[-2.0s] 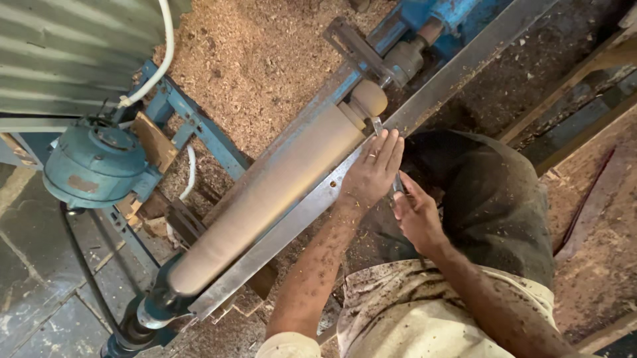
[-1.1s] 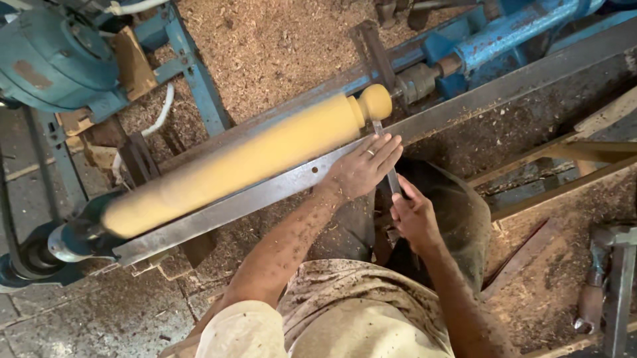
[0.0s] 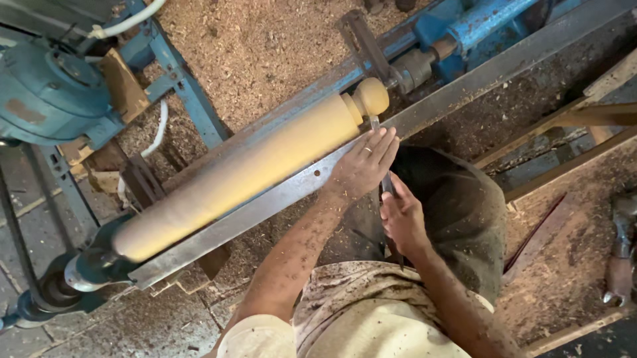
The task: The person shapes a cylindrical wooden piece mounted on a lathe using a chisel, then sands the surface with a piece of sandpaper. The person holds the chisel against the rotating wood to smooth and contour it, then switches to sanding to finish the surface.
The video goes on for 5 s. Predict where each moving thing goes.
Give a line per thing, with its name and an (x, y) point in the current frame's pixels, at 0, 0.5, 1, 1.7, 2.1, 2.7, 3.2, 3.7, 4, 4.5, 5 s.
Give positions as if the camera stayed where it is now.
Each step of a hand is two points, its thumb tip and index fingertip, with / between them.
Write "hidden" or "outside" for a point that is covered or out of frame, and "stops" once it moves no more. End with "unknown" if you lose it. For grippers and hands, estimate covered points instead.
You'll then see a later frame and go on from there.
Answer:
flat steel chisel: (387, 187) (381, 194) (378, 196) (387, 188) (400, 182) (419, 171) (415, 177) (394, 185) (380, 192) (366, 200) (365, 199)
left hand: (388, 161)/(395, 137) (382, 165)/(388, 139) (384, 165)/(390, 140) (382, 164)/(392, 137) (386, 162)/(398, 135) (392, 162)/(406, 135) (391, 164)/(403, 136) (384, 159)/(391, 136) (376, 162)/(383, 138) (369, 166)/(377, 141) (367, 165)/(374, 140)
right hand: (384, 195)/(382, 173) (374, 199)/(376, 174) (371, 202)/(373, 177) (382, 197)/(380, 173) (398, 192)/(393, 169) (422, 183)/(414, 163) (417, 189)/(408, 168) (393, 197)/(390, 174) (373, 200)/(370, 176) (361, 206)/(362, 181) (359, 204)/(361, 182)

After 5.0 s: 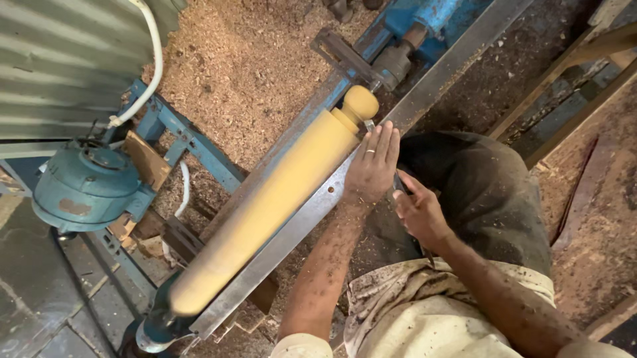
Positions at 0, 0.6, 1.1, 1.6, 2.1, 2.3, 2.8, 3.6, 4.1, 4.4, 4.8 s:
flat steel chisel: (400, 187) (428, 165) (446, 145) (450, 132) (454, 116) (457, 113) (450, 127) (450, 131) (452, 119) (448, 142) (453, 111)
left hand: (394, 154)/(395, 129) (408, 151)/(411, 123) (414, 144)/(418, 117) (414, 141)/(419, 113) (415, 136)/(421, 106) (415, 135)/(423, 106) (415, 135)/(416, 112) (415, 136)/(416, 114) (412, 140)/(417, 109) (415, 143)/(425, 117) (429, 119)/(425, 92)
right hand: (396, 193)/(392, 172) (430, 177)/(420, 155) (453, 157)/(435, 138) (460, 141)/(439, 129) (463, 124)/(444, 111) (466, 119)/(442, 109) (461, 135)/(439, 122) (461, 140)/(440, 126) (461, 126)/(437, 114) (453, 151)/(431, 145) (463, 116)/(442, 106)

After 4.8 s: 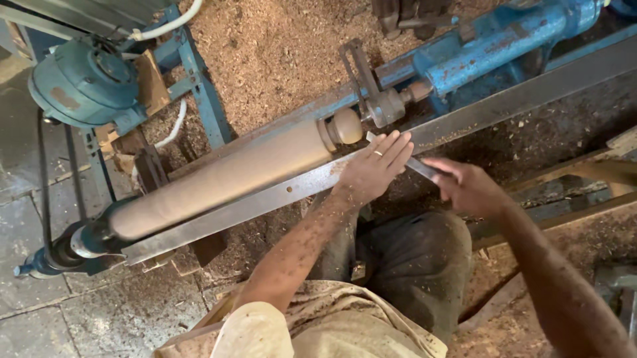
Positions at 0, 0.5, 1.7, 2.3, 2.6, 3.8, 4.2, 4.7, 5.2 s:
flat steel chisel: (429, 173) (422, 174) (395, 204) (415, 183) (422, 175) (401, 211) (390, 207) (388, 198) (388, 196)
left hand: (402, 171)/(408, 144) (397, 163)/(401, 142) (382, 180)/(394, 158) (392, 167)/(402, 142) (393, 164)/(402, 137) (381, 200)/(400, 181) (389, 182)/(397, 161) (382, 171)/(393, 152) (384, 167)/(393, 149)
right hand: (438, 182)/(427, 162) (430, 184)/(419, 165) (392, 213)/(397, 190) (419, 192)/(414, 171) (427, 185)/(421, 167) (396, 219)/(398, 206) (390, 222)/(393, 198) stops

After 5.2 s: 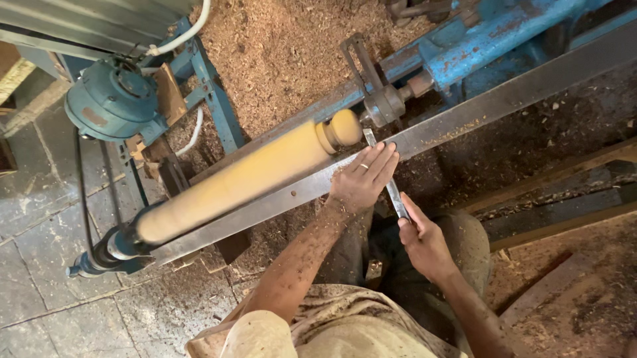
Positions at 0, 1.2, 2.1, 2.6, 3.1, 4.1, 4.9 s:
flat steel chisel: (396, 201) (391, 218) (378, 219) (377, 218) (377, 221) (358, 220) (367, 214)
left hand: (389, 172)/(396, 153) (381, 191)/(393, 175) (369, 190)/(377, 169) (370, 190)/(378, 168) (369, 192)/(380, 170) (363, 196)/(373, 172) (365, 192)/(375, 169)
right hand: (400, 225)/(402, 198) (391, 238)/(388, 214) (379, 236)/(388, 209) (376, 235)/(383, 207) (369, 231)/(377, 208) (352, 226)/(359, 206) (365, 226)/(369, 205)

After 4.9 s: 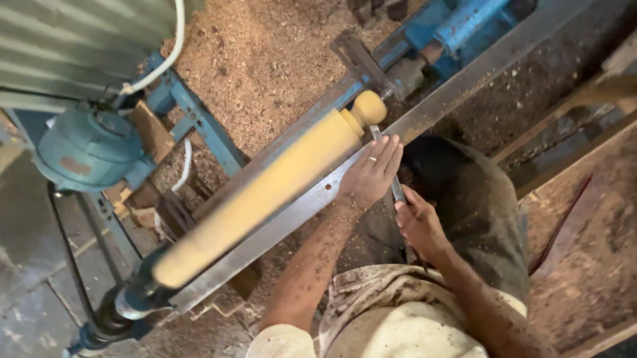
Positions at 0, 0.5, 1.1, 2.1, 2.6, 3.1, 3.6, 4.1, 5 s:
flat steel chisel: (397, 191) (407, 187) (402, 197) (399, 196) (415, 185) (432, 174) (441, 155) (446, 147) (419, 213)
left hand: (392, 170)/(398, 144) (393, 169)/(401, 143) (396, 169)/(402, 146) (391, 171)/(395, 148) (395, 170)/(403, 145) (399, 168)/(408, 142) (401, 160)/(411, 134) (402, 154)/(417, 127) (386, 203)/(395, 182)
right hand: (396, 204)/(392, 185) (407, 204)/(400, 184) (399, 209)/(394, 190) (398, 209)/(393, 191) (421, 203)/(413, 185) (442, 188)/(429, 171) (456, 167)/(441, 152) (460, 159)/(445, 145) (429, 231)/(419, 225)

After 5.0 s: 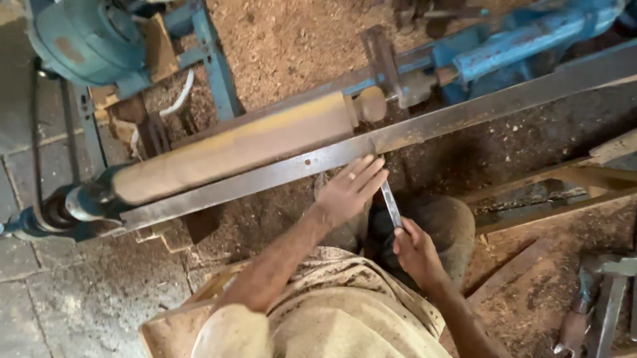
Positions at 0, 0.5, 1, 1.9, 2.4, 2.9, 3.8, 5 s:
flat steel chisel: (394, 212) (387, 204) (385, 202) (383, 196) (383, 199) (383, 198) (435, 268) (407, 208)
left hand: (369, 189)/(384, 171) (369, 172)/(378, 156) (368, 171)/(378, 154) (370, 161)/(375, 149) (371, 163)/(376, 150) (365, 169)/(376, 151) (411, 233)/(418, 196) (410, 181)/(413, 156)
right hand: (397, 230)/(390, 223) (390, 228)/(392, 199) (387, 227)/(388, 200) (388, 226)/(390, 201) (386, 225)/(385, 200) (384, 223)/(382, 199) (439, 286)/(448, 271) (429, 249)/(417, 212)

